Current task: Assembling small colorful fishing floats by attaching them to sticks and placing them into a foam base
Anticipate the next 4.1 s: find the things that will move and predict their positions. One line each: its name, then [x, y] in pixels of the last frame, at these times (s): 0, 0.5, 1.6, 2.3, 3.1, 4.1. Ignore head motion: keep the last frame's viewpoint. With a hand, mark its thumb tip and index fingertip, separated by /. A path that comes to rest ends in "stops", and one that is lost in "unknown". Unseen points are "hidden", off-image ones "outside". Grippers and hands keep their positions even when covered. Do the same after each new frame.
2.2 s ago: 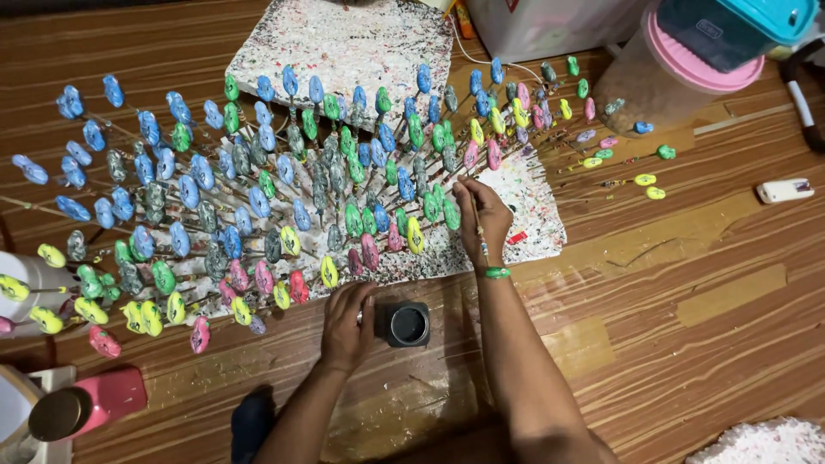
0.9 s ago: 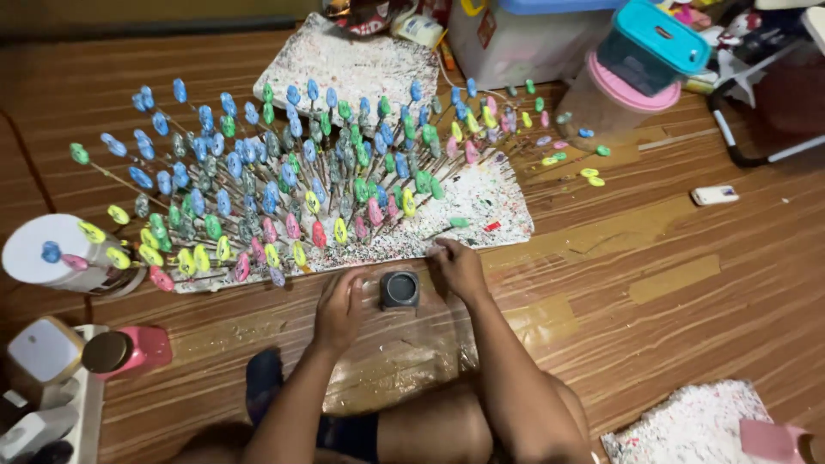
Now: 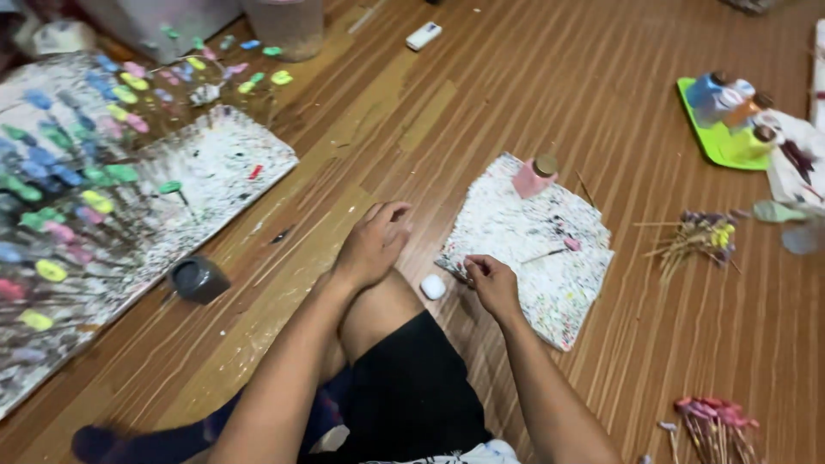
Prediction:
long stick with green float: [178, 197] [178, 197] [178, 197] [178, 197] [194, 211] [225, 246]
pink float on stick: [556, 250] [567, 247] [204, 264] outside outside outside
left hand: [406, 237]/[409, 206] [439, 236]/[442, 209] [143, 351]/[124, 332] [126, 346]/[119, 329] [91, 338]/[97, 325] [63, 345]/[88, 332]
right hand: [466, 266]/[466, 262] [540, 257]/[549, 254] [271, 238]/[258, 233] [167, 343]/[159, 346] [188, 232]/[199, 234] [209, 271]/[206, 273]

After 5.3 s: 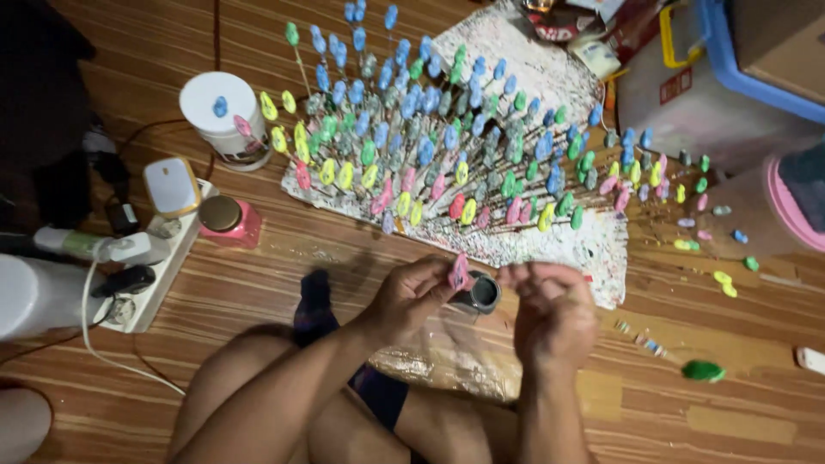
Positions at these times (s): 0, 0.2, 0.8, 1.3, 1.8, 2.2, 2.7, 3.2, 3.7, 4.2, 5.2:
long stick with green float: [632, 334] [615, 348] [605, 351] [598, 350] [594, 355] [602, 307] [563, 300] [587, 295] [604, 319] [581, 310] [584, 317]
pink float on stick: [458, 275] [455, 279] [457, 279] [455, 279] [454, 280] [455, 260] [453, 264] [454, 268] [442, 282] [433, 292] [435, 295]
left hand: [456, 285]/[463, 288] [454, 295]/[467, 278] [458, 294]/[473, 276] [457, 292]/[472, 278] [457, 294]/[474, 279] [450, 276]/[461, 272] [449, 276]/[458, 277] [450, 278]/[460, 284] [435, 278]/[450, 279] [433, 286]/[447, 297] [436, 285]/[449, 296]
right hand: [552, 289]/[539, 266] [528, 299]/[524, 288] [513, 302]/[513, 289] [506, 300]/[506, 287] [499, 304]/[499, 296] [527, 282]/[522, 279] [506, 291]/[502, 293] [523, 288]/[518, 288] [518, 296]/[510, 285] [497, 301]/[489, 296] [500, 298]/[493, 289]

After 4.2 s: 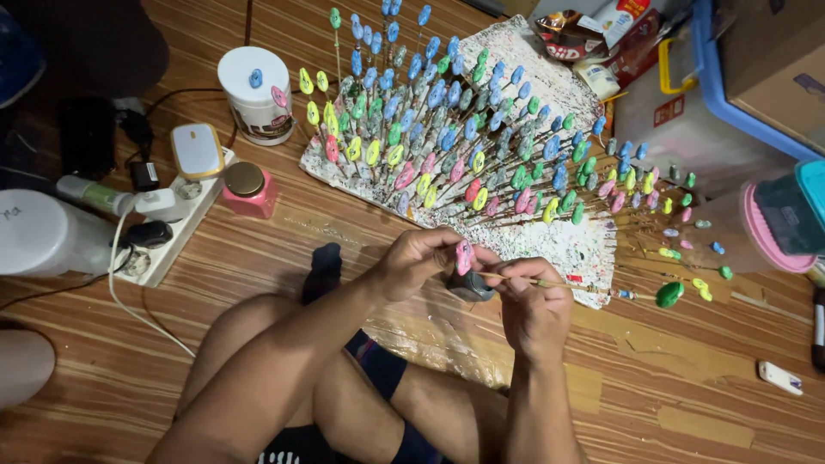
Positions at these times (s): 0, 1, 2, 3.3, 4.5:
long stick with green float: [590, 290] [591, 297] [557, 251] [569, 249] [569, 249]
pink float on stick: [463, 259] [464, 262] [484, 235] [513, 285] [684, 288]
left hand: [465, 253]/[475, 266] [467, 253]/[476, 265] [473, 247]/[480, 243] [516, 301]/[523, 295] [588, 278]/[591, 254]
right hand: [514, 278]/[506, 273] [516, 277]/[509, 269] [509, 247]/[510, 257] [490, 324]/[492, 302] [652, 294]/[652, 291]

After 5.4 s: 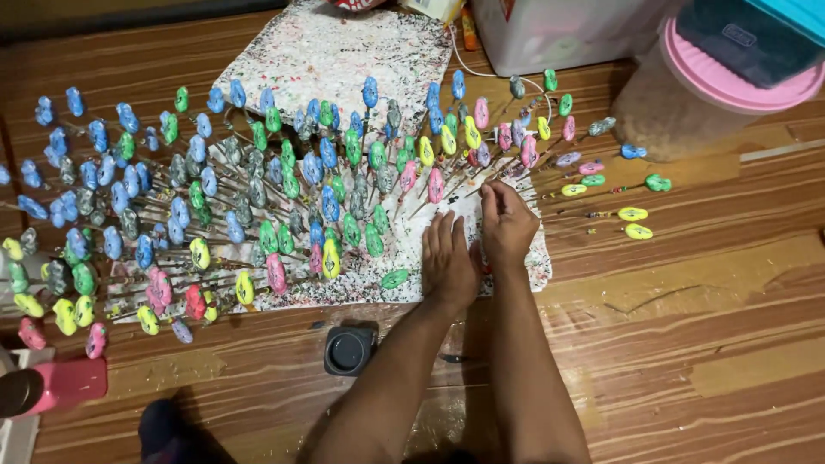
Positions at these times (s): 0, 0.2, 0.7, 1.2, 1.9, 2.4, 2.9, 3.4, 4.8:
lavender float on stick: hidden hidden hidden hidden hidden outside outside outside [242, 391]
left hand: [478, 242]/[459, 218] [479, 244]/[460, 220] [475, 244]/[461, 218] [469, 249]/[461, 216] [641, 415]/[653, 378] outside outside outside [242, 439]/[255, 417]
right hand: [487, 188]/[486, 187] [484, 187]/[482, 187] [479, 190]/[478, 189] [481, 195]/[486, 182] outside/[676, 449] outside outside outside [355, 395]/[350, 391]

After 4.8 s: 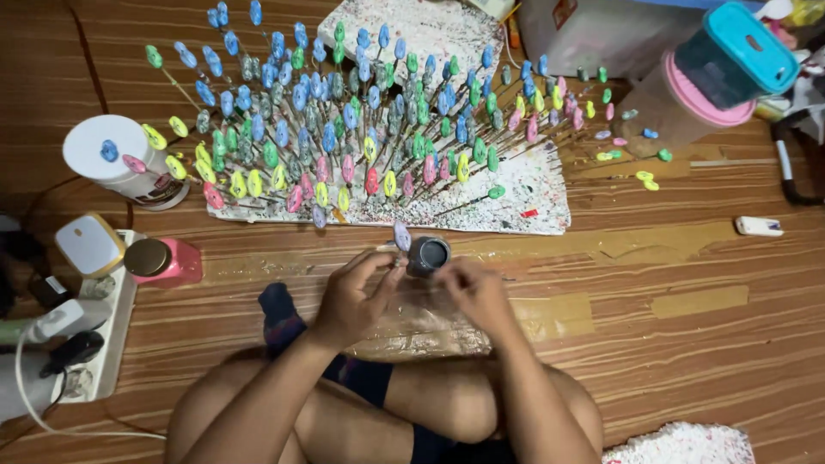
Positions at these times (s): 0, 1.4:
long stick with green float: [477, 201] [541, 265]
lavender float on stick: [401, 241] [429, 249]
left hand: [401, 273]/[405, 263] [417, 266]/[425, 252]
right hand: [443, 279]/[438, 276] [485, 257]/[475, 255]

